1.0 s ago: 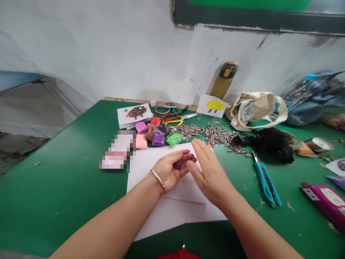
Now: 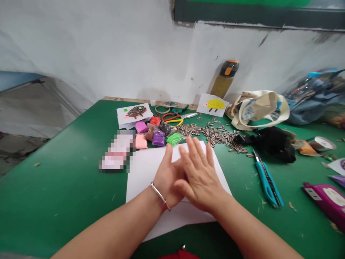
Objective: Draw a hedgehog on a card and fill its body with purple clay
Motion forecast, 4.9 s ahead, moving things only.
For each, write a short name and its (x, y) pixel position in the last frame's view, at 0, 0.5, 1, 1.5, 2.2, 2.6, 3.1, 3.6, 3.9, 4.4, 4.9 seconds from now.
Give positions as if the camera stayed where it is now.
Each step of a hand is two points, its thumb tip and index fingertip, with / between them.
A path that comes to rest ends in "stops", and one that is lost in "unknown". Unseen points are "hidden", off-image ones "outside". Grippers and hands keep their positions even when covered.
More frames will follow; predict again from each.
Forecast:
purple clay piece: (186, 176) (185, 169) (193, 157) (191, 158) (189, 159) (189, 158) (191, 158) (188, 160) (190, 159) (190, 163) (191, 160)
left hand: (175, 147)/(205, 150) (172, 141)/(198, 149) (186, 146)/(191, 145) (195, 155)/(197, 155) (194, 157)/(192, 160) (195, 161)/(193, 161) (194, 158)/(191, 160) (197, 164)/(192, 161) (195, 161)/(189, 161) (195, 155)/(190, 164) (193, 157)/(190, 161)
right hand: (172, 185)/(179, 147) (191, 158)/(191, 140) (192, 159)/(187, 152) (191, 159)/(185, 155) (191, 155)/(188, 156) (191, 159)/(189, 162) (195, 151)/(189, 154) (192, 159)/(194, 168) (194, 153)/(191, 159) (191, 157)/(192, 166) (189, 161)/(191, 165)

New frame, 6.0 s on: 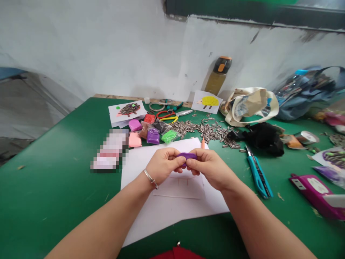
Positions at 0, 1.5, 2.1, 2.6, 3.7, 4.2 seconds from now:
right hand: (185, 161)/(187, 163) (189, 155)/(193, 162) (189, 157)/(188, 160) (190, 153)/(194, 163) (188, 161)/(188, 159) (189, 157)/(194, 166)

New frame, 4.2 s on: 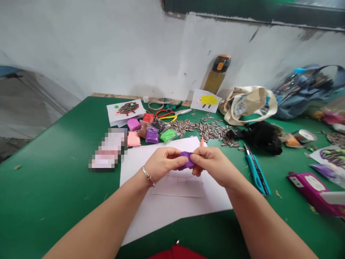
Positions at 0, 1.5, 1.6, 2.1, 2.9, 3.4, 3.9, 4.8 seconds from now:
left hand: (190, 160)/(187, 161) (187, 152)/(183, 160) (186, 152)/(182, 159) (186, 151)/(181, 159) (183, 144)/(179, 160) (190, 157)/(184, 161) (188, 150)/(188, 158) (190, 157)/(185, 159)
right hand: (188, 155)/(193, 165) (183, 160)/(188, 166) (183, 160)/(186, 166) (179, 164)/(184, 171) (186, 151)/(185, 157) (190, 149)/(190, 154) (191, 148)/(192, 156) (192, 146)/(192, 152)

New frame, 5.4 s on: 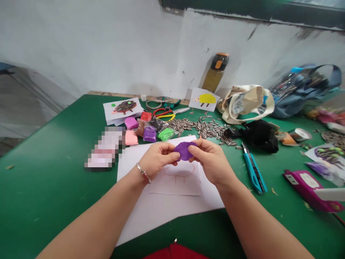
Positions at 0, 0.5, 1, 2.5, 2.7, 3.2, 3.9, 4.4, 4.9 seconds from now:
purple clay piece: (185, 151) (184, 151) (183, 152) (183, 163) (182, 165) (180, 160) (178, 158) (179, 161) (182, 160)
left hand: (184, 156)/(181, 155) (184, 156)/(182, 154) (181, 157)/(180, 156) (187, 158)/(183, 159) (188, 160)/(183, 163) (184, 152)/(181, 159) (184, 152)/(181, 157) (185, 152)/(182, 160) (188, 156)/(186, 154)
right hand: (189, 147)/(189, 148) (190, 146)/(190, 148) (190, 147)/(189, 151) (188, 152)/(187, 158) (186, 151)/(184, 155) (182, 157)/(188, 163) (181, 159)/(186, 166) (185, 154)/(189, 162) (189, 151)/(192, 157)

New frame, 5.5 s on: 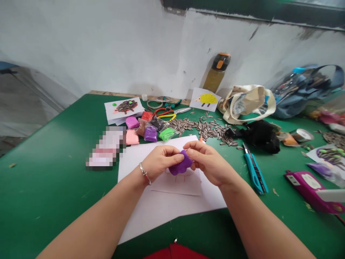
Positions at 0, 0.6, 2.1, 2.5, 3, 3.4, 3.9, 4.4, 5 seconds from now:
left hand: (189, 156)/(184, 162) (185, 152)/(184, 151) (185, 152)/(181, 156) (187, 156)/(182, 160) (187, 154)/(182, 160) (188, 152)/(181, 162) (188, 152)/(180, 161) (185, 152)/(181, 156) (187, 155)/(182, 159)
right hand: (187, 151)/(186, 150) (184, 157)/(184, 159) (184, 153)/(185, 158) (182, 157)/(186, 160) (183, 155)/(186, 157) (184, 153)/(187, 159) (183, 154)/(188, 160) (187, 149)/(187, 159) (185, 151)/(183, 153)

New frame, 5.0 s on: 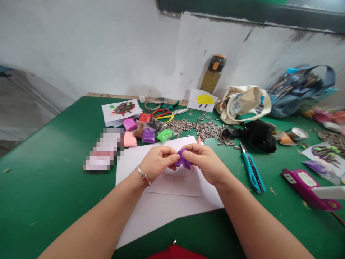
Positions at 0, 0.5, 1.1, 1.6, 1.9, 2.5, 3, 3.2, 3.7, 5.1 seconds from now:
purple clay piece: (183, 159) (186, 159) (185, 158) (184, 159) (184, 159) (185, 160) (185, 158) (184, 158) (180, 167) (179, 170)
left hand: (184, 157)/(180, 160) (185, 154)/(183, 152) (182, 146)/(182, 152) (182, 157)/(181, 156) (181, 145)/(182, 150) (183, 153)/(181, 160) (181, 153)/(177, 159) (178, 156)/(177, 160) (171, 162)/(170, 170) (165, 165)/(165, 170)
right hand: (183, 152)/(181, 154) (183, 153)/(185, 155) (184, 154)/(185, 154) (183, 156)/(184, 155) (184, 155)/(184, 155) (184, 156)/(182, 155) (195, 157)/(188, 142) (194, 158)/(188, 144) (189, 162)/(182, 155) (190, 165)/(182, 161)

